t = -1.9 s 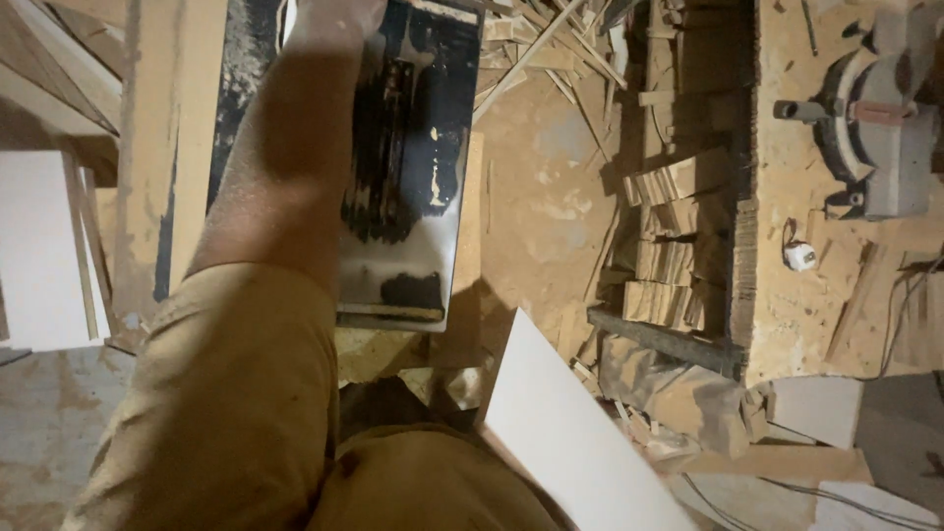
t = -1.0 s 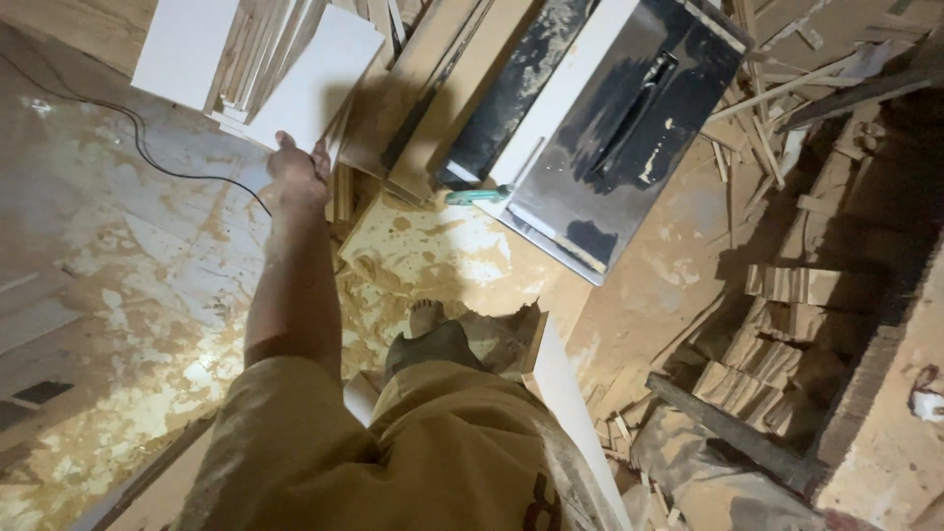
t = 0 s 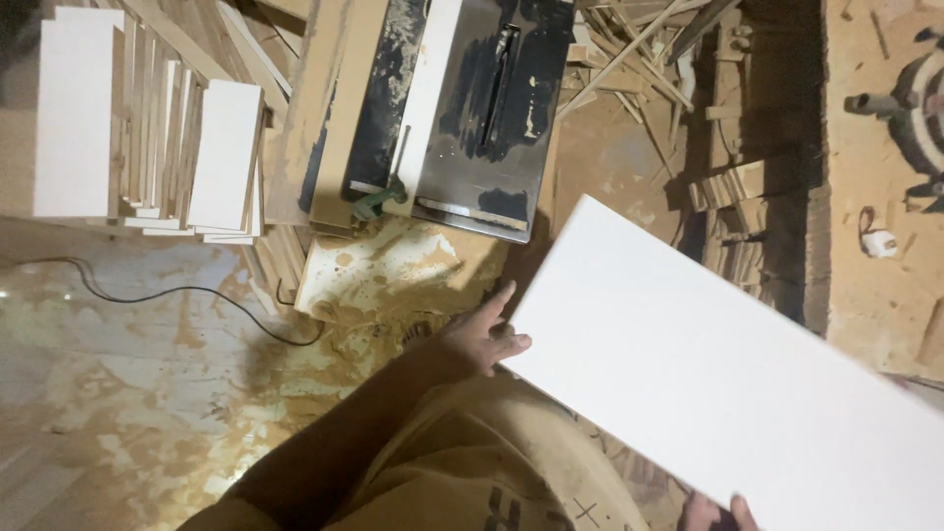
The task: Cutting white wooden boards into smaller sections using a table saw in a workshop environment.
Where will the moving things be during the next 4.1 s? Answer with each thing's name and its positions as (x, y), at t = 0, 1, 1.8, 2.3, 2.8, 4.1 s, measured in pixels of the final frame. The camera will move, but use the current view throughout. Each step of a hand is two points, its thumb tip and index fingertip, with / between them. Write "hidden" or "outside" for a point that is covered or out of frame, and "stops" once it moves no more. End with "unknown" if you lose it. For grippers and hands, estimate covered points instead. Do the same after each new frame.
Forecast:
large white board: (723, 376) (652, 306) (636, 276) (638, 250) (641, 227) (638, 175)
left hand: (531, 341)/(510, 282) (419, 307)/(400, 278) (415, 316)/(412, 273) (433, 284)/(420, 246) (443, 259)/(426, 223) (448, 207)/(433, 175)
right hand: (721, 483)/(746, 487) (682, 387)/(666, 388) (666, 365)/(659, 366) (677, 348)/(658, 345) (678, 327)/(662, 322) (644, 273)/(642, 259)

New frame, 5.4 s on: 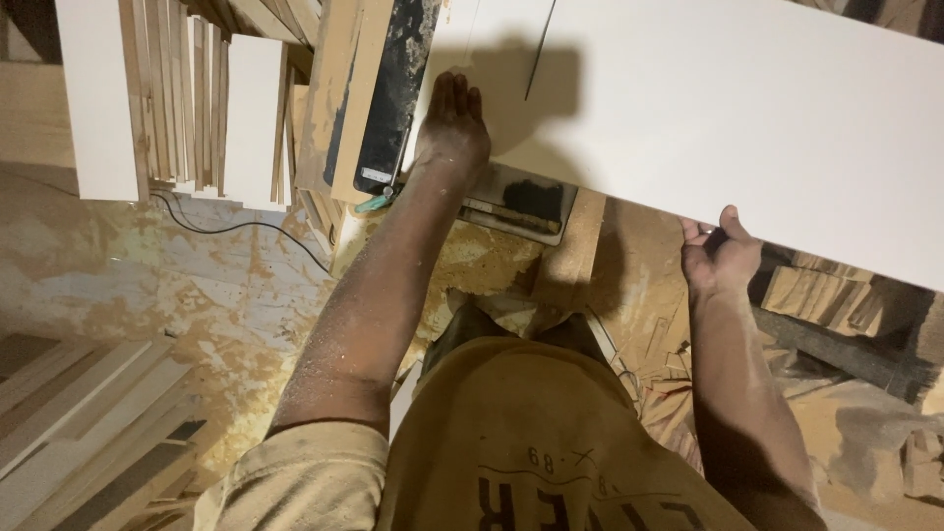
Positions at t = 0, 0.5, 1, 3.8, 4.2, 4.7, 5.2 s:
large white board: (715, 111) (725, 92) (746, 74) (681, 441) (669, 388) (649, 340) (658, 296)
left hand: (468, 130)/(476, 90) (463, 83)/(468, 59) (484, 70)/(480, 40) (440, 320)/(460, 296) (461, 348)/(460, 285) (416, 323)/(409, 281) outside/(368, 518)
right hand: (720, 211)/(727, 206) (735, 184)/(740, 181) (747, 162)/(752, 160) outside/(659, 492) (642, 448)/(638, 454) (699, 423)/(686, 439) (687, 406)/(689, 401)

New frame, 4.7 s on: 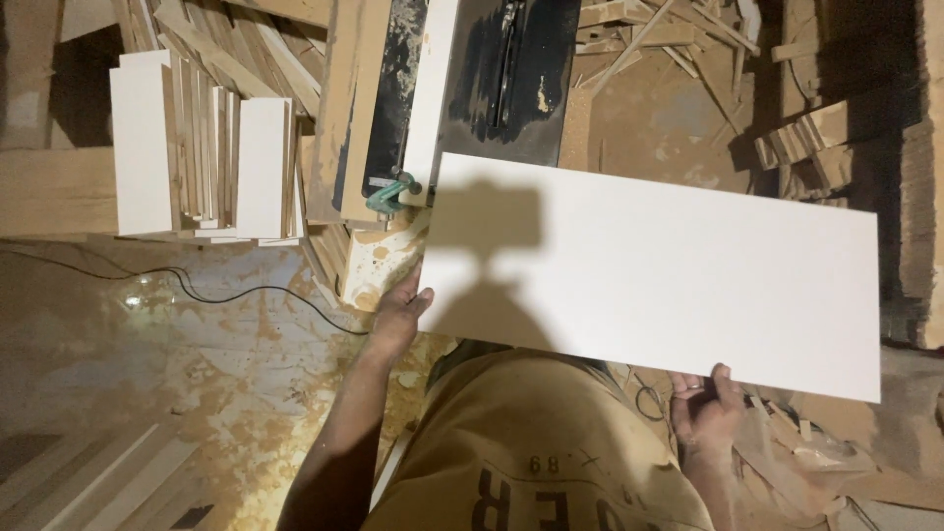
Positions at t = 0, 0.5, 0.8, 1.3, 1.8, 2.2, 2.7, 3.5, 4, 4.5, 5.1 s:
large white board: (649, 276) (653, 262) (648, 257) (637, 258) (636, 242) (638, 223) (640, 199) (653, 149) (653, 120) (652, 95) (648, 71)
left hand: (432, 289)/(421, 256) (457, 325)/(417, 331) (516, 386)/(508, 355) (454, 326)/(414, 277) (436, 306)/(428, 260) (445, 291)/(430, 243) (445, 259)/(434, 219) (455, 209)/(444, 185) (455, 165)/(445, 141) (448, 136)/(451, 112) (461, 114)/(455, 86)
right hand: (717, 363)/(708, 379) (704, 359)/(705, 356) (701, 371)/(701, 367) (701, 354)/(694, 367) (689, 339)/(679, 344) (695, 331)/(695, 319) (692, 302)/(689, 290) (683, 257)/(688, 241) (654, 219)/(657, 205) (648, 181)/(652, 180) (660, 153)/(660, 151)

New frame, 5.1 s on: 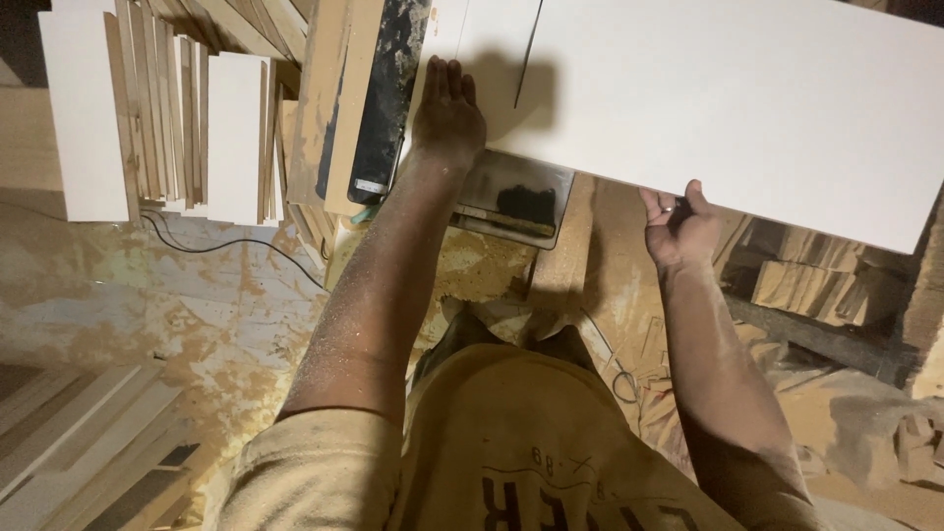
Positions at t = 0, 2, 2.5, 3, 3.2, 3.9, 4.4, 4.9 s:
large white board: (696, 91) hidden hidden (647, 406) (663, 413) (643, 306) (631, 275) (632, 259)
short white board strip: hidden outside (195, 100) (226, 124) stops
left hand: (470, 111)/(466, 74) outside (162, 186)/(198, 182) (308, 264)/(302, 261) (420, 305)/(440, 298) (444, 323)/(437, 285) (446, 342)/(436, 278) (435, 310)/(433, 264)

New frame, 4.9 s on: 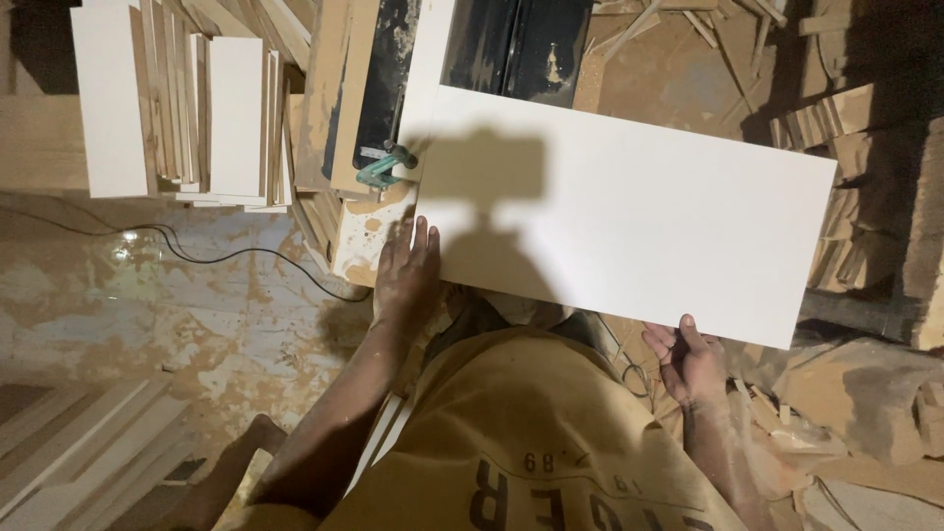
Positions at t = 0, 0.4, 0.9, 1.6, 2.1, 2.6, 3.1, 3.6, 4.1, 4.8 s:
large white board: (622, 214) (626, 197) (638, 169) (649, 128) (652, 95) (656, 59) (661, 40) (664, 30) (676, 21) (718, 98)
left hand: (436, 275)/(432, 230) (443, 257)/(434, 215) (449, 226)/(436, 185) (450, 176)/(445, 140) (457, 141)/(453, 110) (451, 117)/(457, 75) (452, 79)/(463, 48) (456, 71)/(457, 48) (467, 65)/(469, 32) outside
right hand: (685, 328)/(673, 328) (689, 306)/(677, 306) (692, 286)/(683, 284) (683, 237)/(688, 219) (685, 207)/(681, 200) (700, 161)/(694, 165) (697, 137)/(705, 140) (678, 118)/(677, 130) (662, 109)/(664, 113) (694, 198)/(698, 192)

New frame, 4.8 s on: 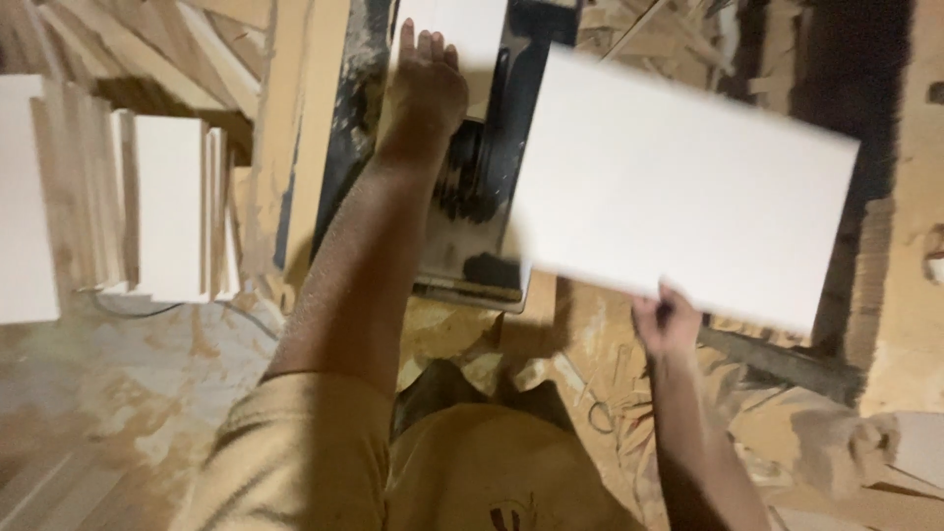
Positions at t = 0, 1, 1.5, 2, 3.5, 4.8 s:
large white board: (681, 192) hidden hidden hidden (564, 330) (568, 287)
short white board strip: (454, 37) (241, 143) (142, 192) (154, 212) stops

